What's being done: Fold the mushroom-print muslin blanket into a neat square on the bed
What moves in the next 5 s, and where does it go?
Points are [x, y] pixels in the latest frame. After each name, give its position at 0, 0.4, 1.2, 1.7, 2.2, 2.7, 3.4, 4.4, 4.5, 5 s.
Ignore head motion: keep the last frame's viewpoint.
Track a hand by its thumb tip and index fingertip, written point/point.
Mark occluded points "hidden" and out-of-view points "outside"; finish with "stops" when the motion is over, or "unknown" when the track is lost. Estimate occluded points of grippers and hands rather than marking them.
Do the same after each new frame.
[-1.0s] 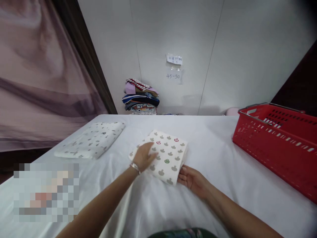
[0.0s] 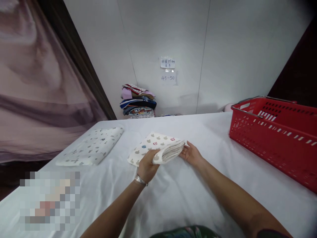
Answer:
cream mushroom-print muslin blanket: [157, 147] [159, 154] [166, 157] [165, 157] [176, 158] [176, 157] [172, 156] [167, 138] [165, 150] [165, 154]
left hand: [158, 160]/[161, 152] [160, 181]/[170, 171] [148, 161]/[145, 154] [138, 153]/[137, 153] [155, 154]/[151, 149] [164, 146]/[159, 140] [160, 137]/[159, 141] [146, 152]/[148, 143] [147, 165]/[151, 159] [152, 178]/[152, 170]
right hand: [186, 142]/[183, 144] [184, 142]/[181, 144] [183, 145]/[184, 142] [182, 146]/[185, 141] [187, 141]/[193, 137] [187, 142]/[190, 137] [188, 141]/[190, 135] [191, 144]/[185, 133] [191, 158]/[183, 151] [194, 170]/[184, 164]

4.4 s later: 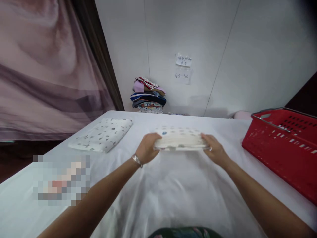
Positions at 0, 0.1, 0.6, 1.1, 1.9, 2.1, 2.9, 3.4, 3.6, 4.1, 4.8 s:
cream mushroom-print muslin blanket: [181, 138] [176, 149] [175, 152] stops
left hand: [158, 148]/[162, 139] [157, 161]/[162, 156] [161, 174]/[161, 166] [172, 165]/[170, 164] [172, 166]/[171, 164] [172, 165]/[171, 165] [172, 166]/[170, 166] [172, 169]/[172, 167] [172, 168]/[171, 167] [169, 170]/[172, 165] [167, 169]/[170, 165]
right hand: [205, 148]/[201, 135] [201, 161]/[194, 153] [204, 174]/[194, 166] [187, 167]/[184, 165] [187, 168]/[183, 165] [188, 165]/[184, 163] [189, 167]/[184, 163] [193, 170]/[187, 166] [193, 173]/[186, 167] [195, 172]/[187, 166] [199, 170]/[190, 163]

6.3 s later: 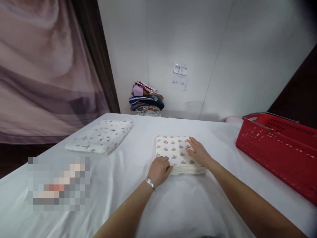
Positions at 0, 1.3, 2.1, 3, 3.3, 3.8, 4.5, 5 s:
left hand: [172, 166]/[168, 171] [163, 165]/[166, 155] [162, 165]/[166, 156] [175, 167]/[175, 164] [176, 170]/[176, 166] [175, 167]/[175, 169] [176, 173]/[174, 168] [174, 172]/[172, 170]
right hand: [187, 152]/[186, 144] [169, 147]/[170, 139] [185, 157]/[185, 149] [186, 169]/[182, 164] [186, 168]/[181, 165] [187, 168]/[182, 167] [186, 171]/[181, 166] [189, 172]/[184, 167]

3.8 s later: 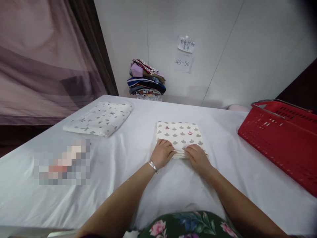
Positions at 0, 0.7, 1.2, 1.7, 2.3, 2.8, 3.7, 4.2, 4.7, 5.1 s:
cream mushroom-print muslin blanket: [179, 138] [180, 138] [179, 138] [179, 138] [178, 138] [179, 140] [182, 142] [172, 133] stops
left hand: [176, 151]/[175, 153] [176, 156]/[175, 152] [175, 156]/[173, 154] [176, 152]/[170, 155] [170, 149]/[170, 145] [168, 149]/[160, 135] [164, 142]/[159, 139] [155, 135]/[148, 135] [149, 146]/[148, 145] [154, 150]/[154, 145]
right hand: [187, 152]/[183, 151] [186, 155]/[182, 150] [189, 156]/[185, 152] [187, 160]/[182, 149] [188, 151]/[186, 142] [194, 138]/[197, 131] [196, 137]/[196, 133] [188, 128]/[192, 125] [192, 137]/[191, 130] [170, 146]/[166, 143]

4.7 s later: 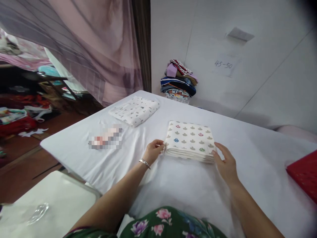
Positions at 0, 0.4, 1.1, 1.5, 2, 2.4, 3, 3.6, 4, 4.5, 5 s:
left hand: [165, 146]/[164, 145] [169, 152]/[170, 147] [168, 151]/[169, 150] [167, 152]/[169, 149] [167, 150]/[168, 149] [167, 150]/[168, 150] [168, 151]/[168, 150] [182, 143]/[181, 135] [181, 146]/[179, 136] [180, 146]/[178, 136] [176, 139]/[170, 131]
right hand: [213, 152]/[214, 145] [185, 154]/[182, 150] [176, 151]/[174, 147] [175, 152]/[174, 150] [210, 157]/[204, 152] [216, 160]/[211, 155] [219, 162]/[211, 156] [197, 143]/[199, 135] [198, 144]/[199, 137] [198, 136]/[201, 131] [207, 146]/[212, 140]

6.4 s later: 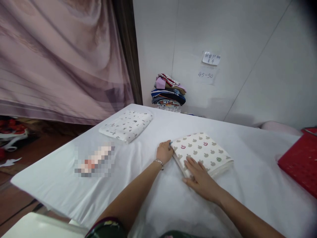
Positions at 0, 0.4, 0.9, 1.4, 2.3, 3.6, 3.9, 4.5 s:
cream mushroom-print muslin blanket: [202, 157] [201, 156] [200, 157] [203, 158] [197, 156] [193, 152] stops
left hand: [171, 149]/[170, 141] [168, 146]/[172, 143] [168, 146]/[171, 143] [186, 153]/[185, 145] [192, 155]/[189, 146] unknown
right hand: [186, 181]/[184, 162] [187, 186]/[182, 168] [189, 185]/[182, 169] [190, 188]/[183, 173] [227, 159]/[223, 154] [224, 156]/[224, 156] [223, 155]/[225, 158] [225, 157]/[227, 161]

